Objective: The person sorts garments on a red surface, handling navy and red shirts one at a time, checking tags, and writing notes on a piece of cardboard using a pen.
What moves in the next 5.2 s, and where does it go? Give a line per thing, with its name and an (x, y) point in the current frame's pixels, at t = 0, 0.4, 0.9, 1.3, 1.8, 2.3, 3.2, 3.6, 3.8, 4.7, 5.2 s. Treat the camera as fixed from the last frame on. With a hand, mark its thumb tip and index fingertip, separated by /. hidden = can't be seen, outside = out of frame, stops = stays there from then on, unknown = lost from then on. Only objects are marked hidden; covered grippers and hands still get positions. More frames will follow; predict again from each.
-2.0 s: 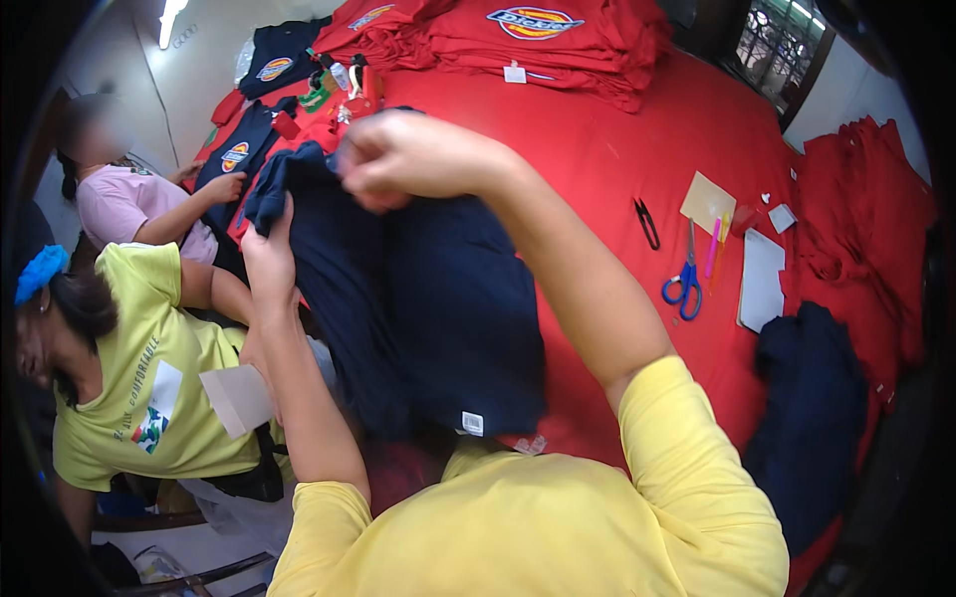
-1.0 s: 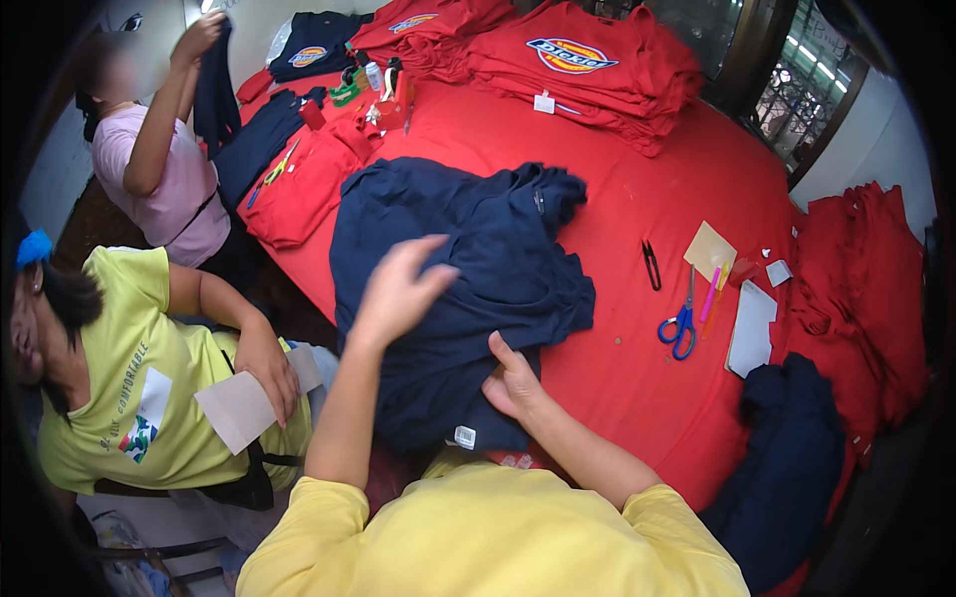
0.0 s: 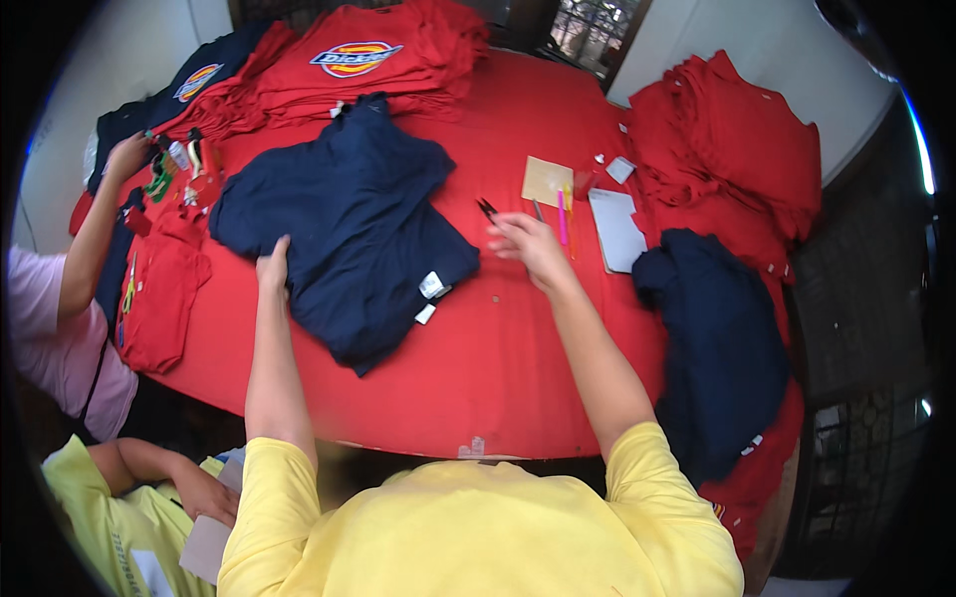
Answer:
stack of navy shirts: (347, 231) (367, 226) stops
stack of navy shirts with small logos: hidden hidden hidden hidden hidden hidden hidden hidden hidden (694, 378) (710, 367)
small bundle of navy shirts: (717, 343) (717, 343) (717, 343) (717, 343) (717, 343) (717, 343) (717, 343) (717, 343) (717, 343) (762, 336) (800, 326)
left hand: (287, 232)/(284, 238) (360, 249)/(339, 217) (454, 310)/(447, 272) unknown
right hand: (499, 223)/(493, 218) (634, 315)/(629, 306) (576, 251)/(568, 235) (532, 236)/(522, 224) (603, 254)/(614, 239) (616, 229)/(619, 233) (590, 372)/(597, 355) (609, 378)/(612, 363) (615, 380)/(616, 373) (734, 353)/(740, 339) (849, 326)/(846, 323)

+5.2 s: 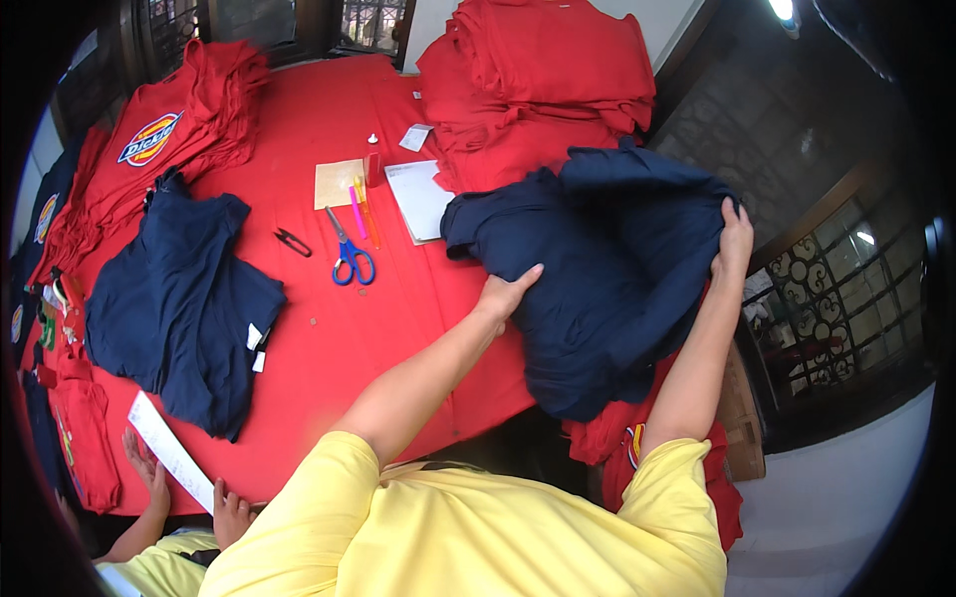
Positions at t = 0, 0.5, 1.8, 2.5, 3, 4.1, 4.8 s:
stack of navy shirts with small logos: (568, 298) (498, 228) (258, 373) (246, 370) (251, 382) (285, 418) (280, 445)
small bundle of navy shirts: (665, 216) (669, 233) (619, 274) stops
left hand: (538, 267)/(519, 273) (369, 112)/(396, 94) (317, 392)/(291, 375) (279, 446)/(267, 448) (196, 377)/(196, 360) (242, 381)/(239, 354) (297, 380)/(283, 371)
right hand: (726, 196)/(724, 194) (701, 161)/(700, 144) (299, 285)/(289, 273) (234, 236)/(243, 238) (352, 361)/(337, 364) (328, 370)/(324, 361) (315, 370)/(309, 352)

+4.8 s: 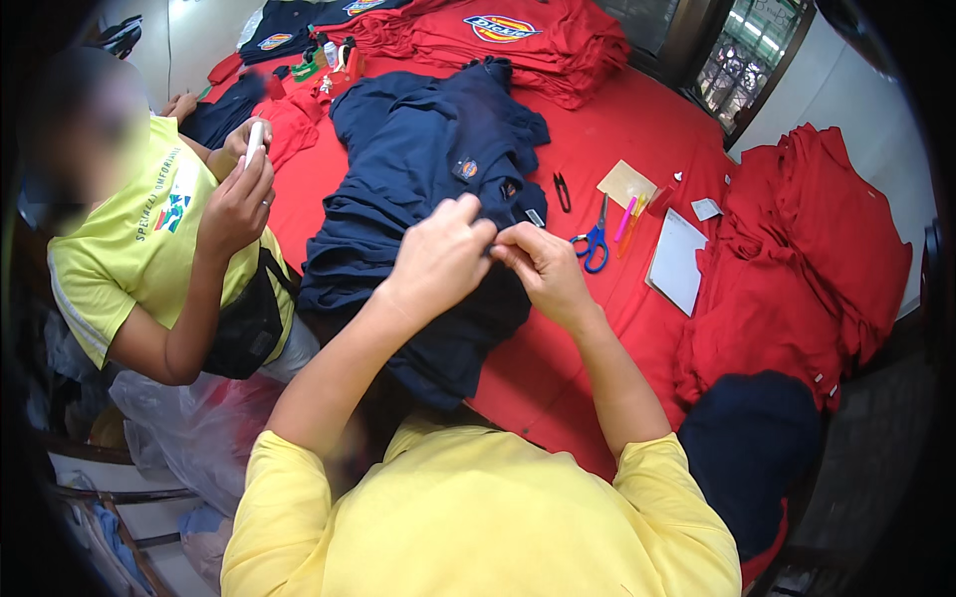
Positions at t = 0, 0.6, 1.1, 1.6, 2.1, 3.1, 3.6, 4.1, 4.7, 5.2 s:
stack of navy shirts with small logos: (418, 261) (444, 268) (440, 265) (441, 264) (445, 269) (417, 238) (396, 236) (377, 215) (375, 207) (405, 191)
left hand: (476, 251)/(473, 235) (416, 182)/(430, 156) (406, 186)/(412, 178) (408, 200)/(404, 196) (463, 248)/(450, 243) (287, 151)/(304, 156) (260, 127)/(261, 137) (222, 114)/(227, 115) (240, 65)/(240, 70) (310, 76)/(294, 64)
right hand: (494, 261)/(504, 247) (503, 298)/(504, 283) (494, 290)/(499, 271) (503, 315)/(508, 308) (539, 263)/(545, 261) (499, 334)/(502, 322) (603, 202)/(593, 189) (484, 306)/(475, 299) (427, 194)/(438, 200) (392, 85)/(391, 77)

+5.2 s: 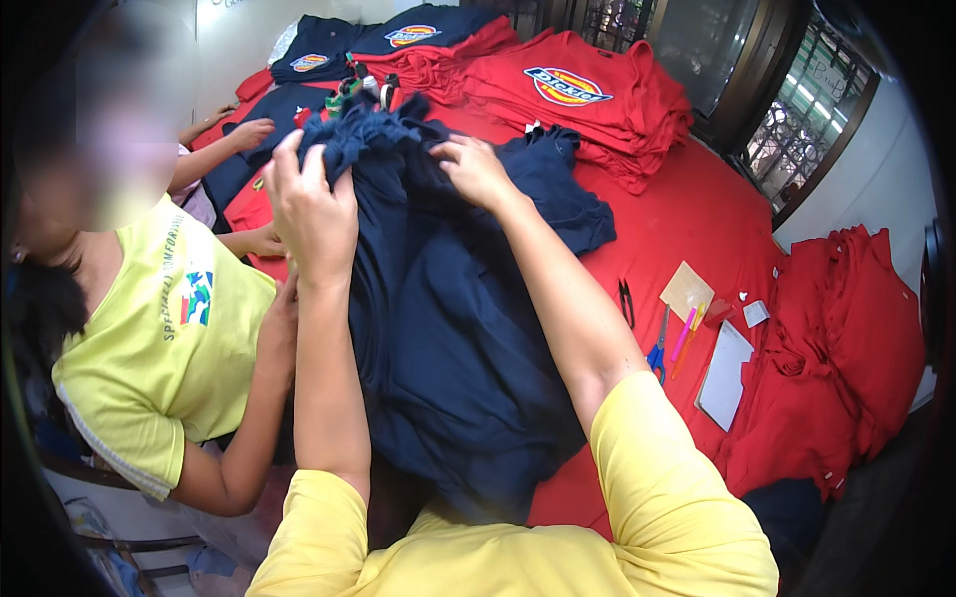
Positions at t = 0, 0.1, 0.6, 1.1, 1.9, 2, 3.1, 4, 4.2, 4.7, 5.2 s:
stack of navy shirts with small logos: (456, 313) (432, 326) (461, 318) (456, 330) (488, 365) (481, 364) (491, 376) (495, 422) (495, 423) (494, 425) (486, 409)
left hand: (340, 164)/(319, 146) (336, 204)/(321, 190) (357, 216)/(347, 209) (345, 203)/(340, 194) (548, 456)/(555, 443) (548, 461)/(555, 449) (547, 443)/(547, 417) (571, 382)/(538, 366) (574, 374)/(541, 363) (560, 383)/(583, 339) (528, 435)/(564, 385)
right hand: (438, 166)/(436, 153) (438, 240)/(456, 232) (408, 333)/(399, 326) (558, 212)/(569, 186) (605, 418)/(614, 397) (608, 412)/(623, 388) (623, 407)/(614, 394) (589, 408)/(591, 386) (578, 431)/(579, 420) (567, 446)/(564, 428) (576, 436)/(586, 397)

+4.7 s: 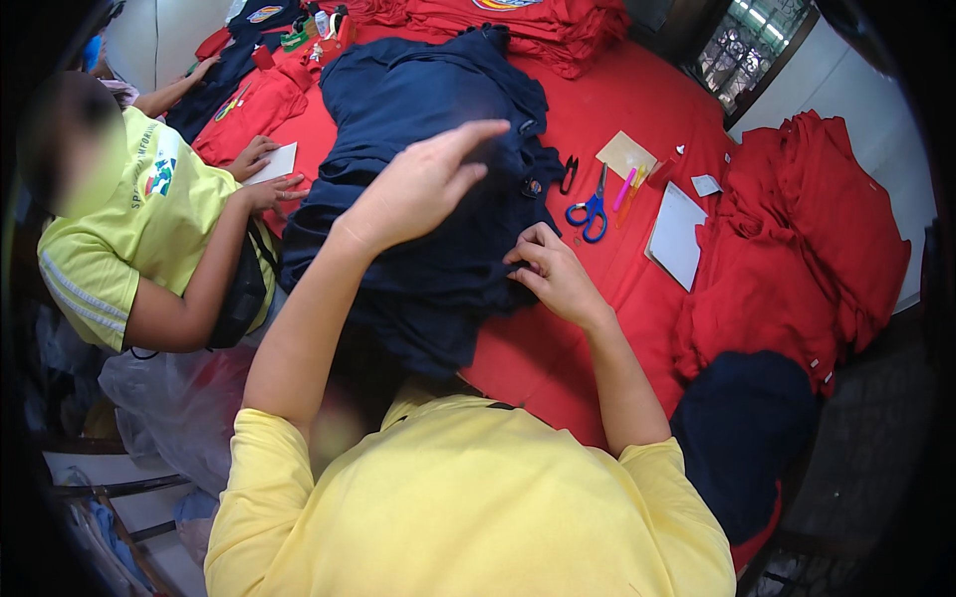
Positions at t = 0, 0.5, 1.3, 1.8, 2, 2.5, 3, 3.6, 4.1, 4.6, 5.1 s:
stack of navy shirts with small logos: (426, 239) (420, 229) (417, 232) (416, 228) (418, 231) (422, 219) (418, 227) (429, 216) (426, 216) (423, 225) (430, 223)
left hand: (478, 173)/(496, 131) (461, 247)/(493, 196) (455, 196)/(473, 188) (452, 204)/(467, 203) (453, 202)/(467, 200) (473, 205)/(475, 186) (483, 223)/(480, 213) (471, 196)/(463, 177) (470, 219)/(464, 199) (479, 237)/(463, 217) (486, 237)/(470, 196)
right hand: (511, 278)/(505, 257) (518, 266)/(523, 220) (513, 277)/(512, 229) (517, 277)/(527, 217) (515, 276)/(530, 218) (517, 276)/(533, 217) (515, 268)/(535, 215) (516, 209)/(515, 196) (499, 225)/(496, 219) (510, 231)/(499, 227) (505, 236)/(503, 232)

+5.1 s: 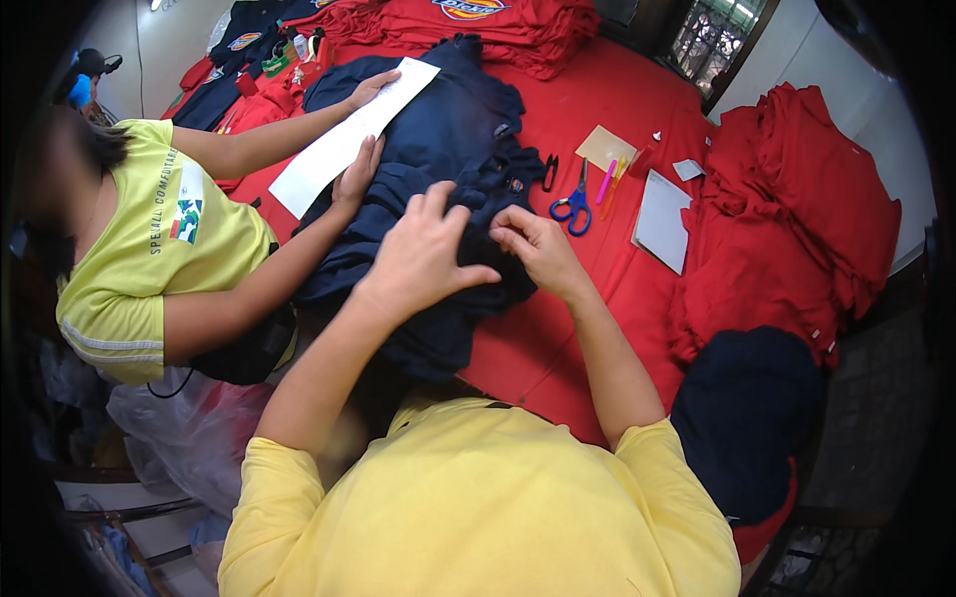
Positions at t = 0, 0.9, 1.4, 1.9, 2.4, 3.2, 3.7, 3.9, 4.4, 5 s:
stack of navy shirts with small logos: (421, 239) (420, 237) (431, 225) (445, 230) (411, 213) (428, 193) (424, 183) (535, 223) (549, 170) (418, 141)
left hand: (470, 245)/(452, 211) (460, 254)/(461, 227) (358, 139)/(344, 131) (429, 174)/(401, 154) (334, 94)/(320, 88) (369, 148)/(333, 153) (375, 167)/(386, 141) (472, 332)/(524, 274) (437, 122)/(474, 63) (403, 114)/(399, 100)
right hand: (488, 242)/(487, 238) (506, 258)/(506, 245) (521, 262)/(535, 253) (444, 138)/(440, 121) (436, 329)/(430, 291) (490, 268)/(510, 249) (530, 253)/(515, 244) (548, 266)/(524, 251) (548, 158)/(535, 168) (642, 315)/(664, 299)

